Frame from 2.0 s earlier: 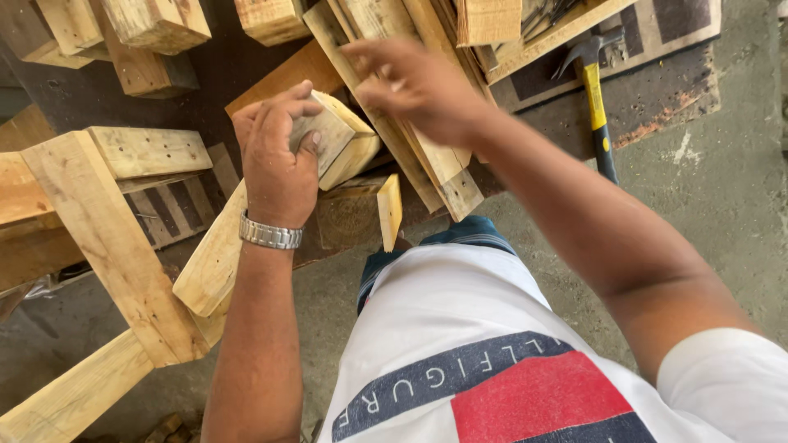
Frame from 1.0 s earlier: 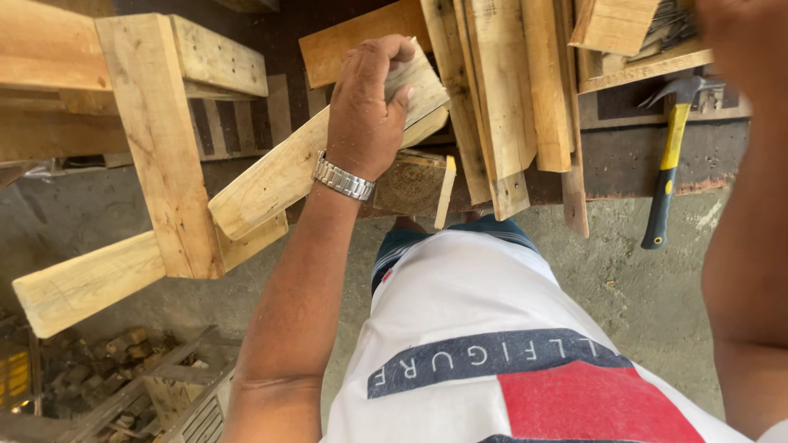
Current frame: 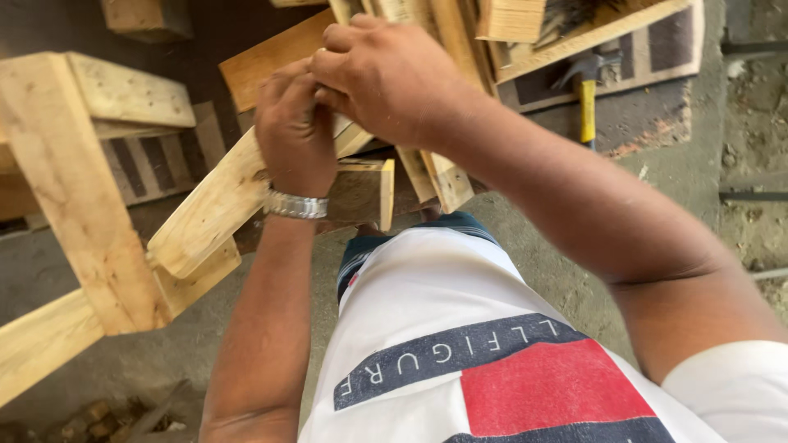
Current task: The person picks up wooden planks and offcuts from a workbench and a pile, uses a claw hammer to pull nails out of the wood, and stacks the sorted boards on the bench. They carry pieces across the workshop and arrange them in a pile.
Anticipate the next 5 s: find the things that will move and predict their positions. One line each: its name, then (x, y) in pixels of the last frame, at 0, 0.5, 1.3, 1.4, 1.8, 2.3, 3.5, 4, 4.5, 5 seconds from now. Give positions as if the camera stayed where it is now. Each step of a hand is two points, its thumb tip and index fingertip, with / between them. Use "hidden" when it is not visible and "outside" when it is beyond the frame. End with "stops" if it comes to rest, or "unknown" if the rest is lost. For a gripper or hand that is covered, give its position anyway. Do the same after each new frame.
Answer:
claw hammer with yellow and black handle: (587, 117) (582, 125) (412, 121) (410, 118) (420, 113) (401, 120) (410, 124) (421, 117) (424, 119) (427, 118)
pale wooden plank with a knot: (252, 172) (251, 165) (247, 167) (245, 169) (252, 167) (254, 164) (262, 159) (265, 159) (267, 161) (266, 153)
metal nail: hidden (309, 91) (306, 83) (303, 90) (323, 87) hidden (332, 99) stops
left hand: (337, 86)/(329, 72) (335, 81)/(326, 74) (338, 73)/(331, 70) (339, 78)/(332, 75) (351, 83)/(343, 79) (354, 87)/(351, 78) (350, 149)/(276, 75) (343, 145)/(275, 101) stops
right hand: (324, 95)/(332, 76) (567, 129)/(597, 110) (436, 130)/(449, 136) (436, 129)/(450, 134) (453, 131)/(464, 141) (441, 133)/(453, 134) (441, 139)/(457, 139) (451, 135)/(467, 134) (453, 136)/(469, 132) (453, 137)/(474, 135)

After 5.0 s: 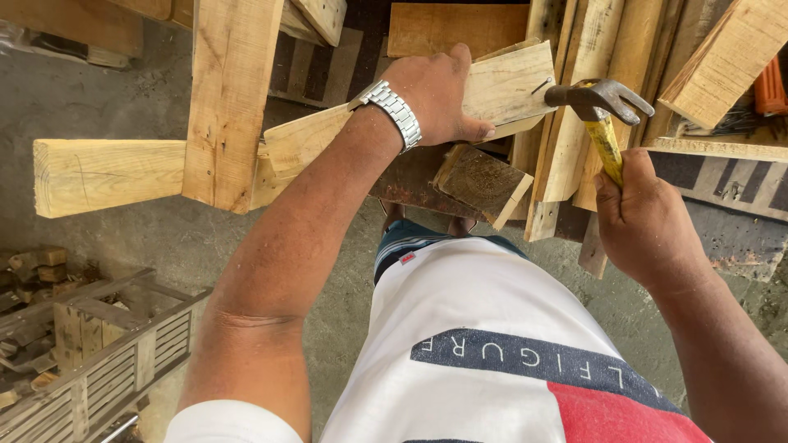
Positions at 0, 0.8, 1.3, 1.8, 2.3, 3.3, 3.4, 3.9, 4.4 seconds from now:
claw hammer with yellow and black handle: (608, 150) (602, 149) (597, 151) (587, 155) (584, 156) (618, 171) (615, 175) (608, 178) (597, 167)
pale wooden plank with a knot: (412, 108) (413, 107) (412, 108) (407, 114) (405, 116) (407, 130) stops
left hand: (487, 141)/(449, 71) (486, 134)/(445, 69) (481, 136)/(442, 70) (467, 141)/(439, 62) (466, 145)/(438, 70) (464, 150)/(436, 80) (464, 150)/(437, 81) (459, 151)/(427, 91) (460, 153)/(430, 79)
right hand: (599, 177)/(616, 184) (596, 174)/(606, 180) (593, 174)/(599, 181) (583, 175)/(593, 179) (584, 178)/(593, 184) (610, 192)/(606, 200) (607, 194)/(604, 201) (601, 199)/(598, 202) (593, 188)/(591, 194)

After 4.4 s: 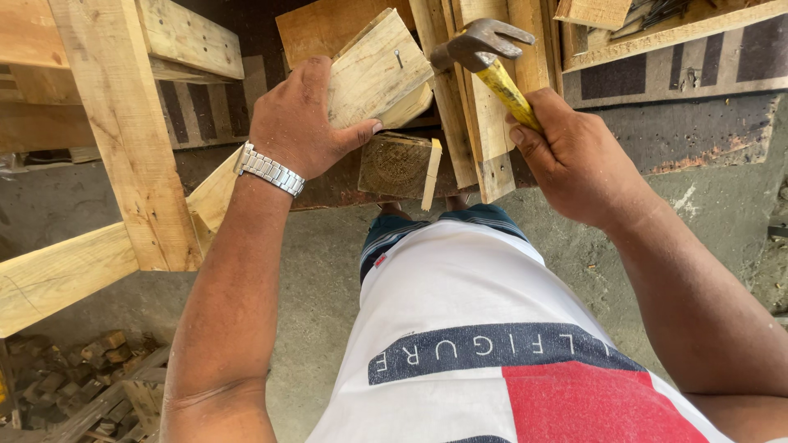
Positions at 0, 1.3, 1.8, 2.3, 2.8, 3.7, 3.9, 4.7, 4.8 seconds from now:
claw hammer with yellow and black handle: (515, 101) (513, 99) (517, 75) (729, 75) (709, 70) (766, 134) (545, 25) (524, 32) (738, 51)
left hand: (382, 132)/(325, 66) (383, 131)/(323, 56) (391, 132)/(336, 50) (393, 133)/(340, 48) (393, 134)/(341, 54) (393, 130)/(341, 57) (388, 130)/(330, 46) stops
right hand: (515, 125)/(522, 132) (526, 142)/(522, 103) (529, 114)/(540, 114) (639, 93)/(641, 120) (611, 77)/(612, 130) (663, 113)/(654, 106) (609, 99)/(614, 107) (562, 96)/(563, 98) (538, 111)/(545, 83)

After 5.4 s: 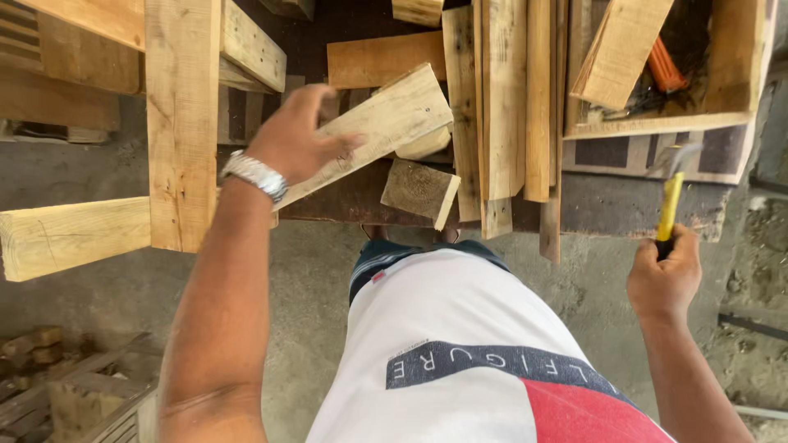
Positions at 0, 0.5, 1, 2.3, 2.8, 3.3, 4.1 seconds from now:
claw hammer with yellow and black handle: (669, 215) (642, 199) stops
pale wooden plank with a knot: (345, 141) (355, 144) (356, 147) (318, 138) (297, 144) (293, 173) (352, 168)
dark wooden block with thin slat attached: (420, 192) (420, 192) (411, 202) (379, 230) (381, 223) (404, 217) (441, 185)
left hand: (367, 152)/(326, 104) (332, 160)/(314, 164) (327, 162)/(317, 136) (281, 213)/(284, 207) (278, 233)/(286, 228) (306, 265)/(315, 252) (387, 206)/(379, 205)
right hand: (645, 236)/(658, 230) (564, 221)/(601, 177) (415, 234)/(430, 174) (386, 267)/(403, 206) (402, 255)/(403, 196) (437, 241)/(412, 185) (456, 221)/(416, 183)

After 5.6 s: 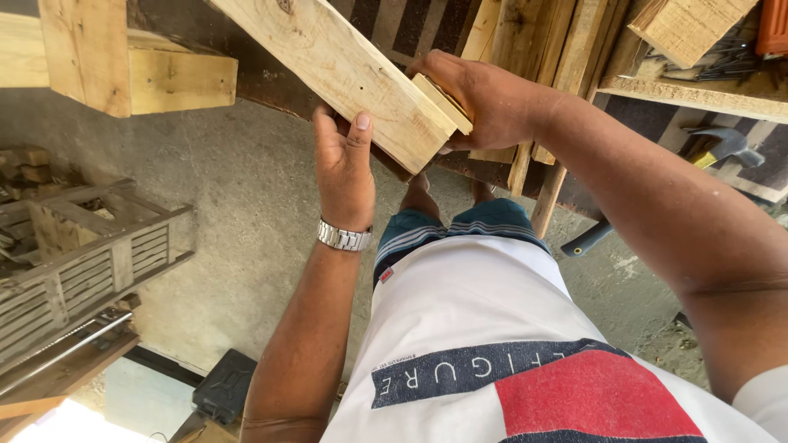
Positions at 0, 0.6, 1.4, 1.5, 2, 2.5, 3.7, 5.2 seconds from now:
pale wooden plank with a knot: (314, 43) (299, 20) (301, 12) (301, 14) (303, 28) (303, 25) (313, 35) (324, 51)
dark wooden block with thin slat attached: (433, 111) (435, 107) (436, 105) (437, 107) (426, 133) (401, 174) (417, 158) (447, 112)
left hand: (358, 120)/(348, 94) (449, 148)/(427, 75) (449, 141)/(420, 71) (447, 148)/(412, 69) (391, 158)/(310, 99) (341, 123)/(352, 93) (379, 129)/(375, 111) (384, 141)/(377, 119)
right hand: (440, 152)/(407, 73) (445, 155)/(405, 75) (437, 155)/(403, 64) (438, 154)/(403, 63) (423, 172)/(423, 82) (430, 197)/(404, 100) (450, 161)/(417, 69) (452, 161)/(426, 66)

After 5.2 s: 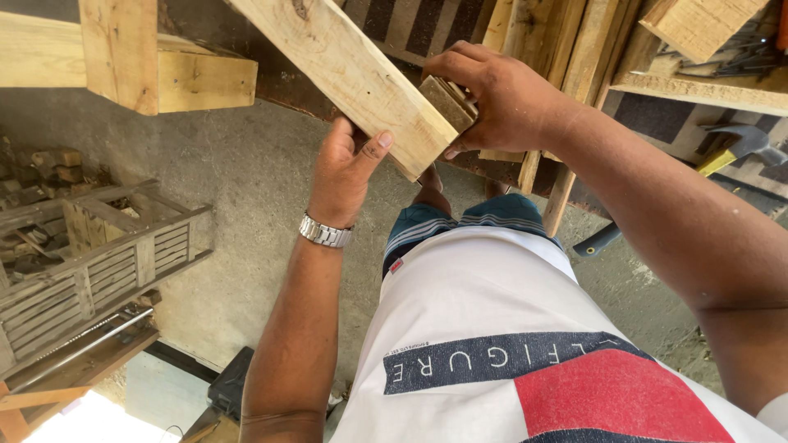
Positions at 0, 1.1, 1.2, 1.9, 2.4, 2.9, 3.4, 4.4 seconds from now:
pale wooden plank with a knot: (330, 52) (310, 40) (305, 42) (306, 42) (305, 38) (306, 40) (307, 37) (291, 26)
dark wooden block with thin slat attached: (445, 108) (425, 133) (422, 135) (425, 123) (425, 120) (427, 118) (428, 117) (413, 131)
left hand: (384, 135)/(380, 116) (373, 136)/(362, 103) (375, 133)/(358, 96) (384, 132)/(360, 98) (383, 126)/(361, 92) (382, 128)/(355, 93) (381, 127)/(357, 97) (326, 114)/(276, 74)
right hand: (450, 156)/(424, 66) (427, 188)/(402, 85) (423, 187)/(401, 89) (434, 171)/(405, 87) (433, 167)/(406, 82) (430, 166)/(404, 83) (429, 169)/(403, 78) (717, 63)/(748, 42)

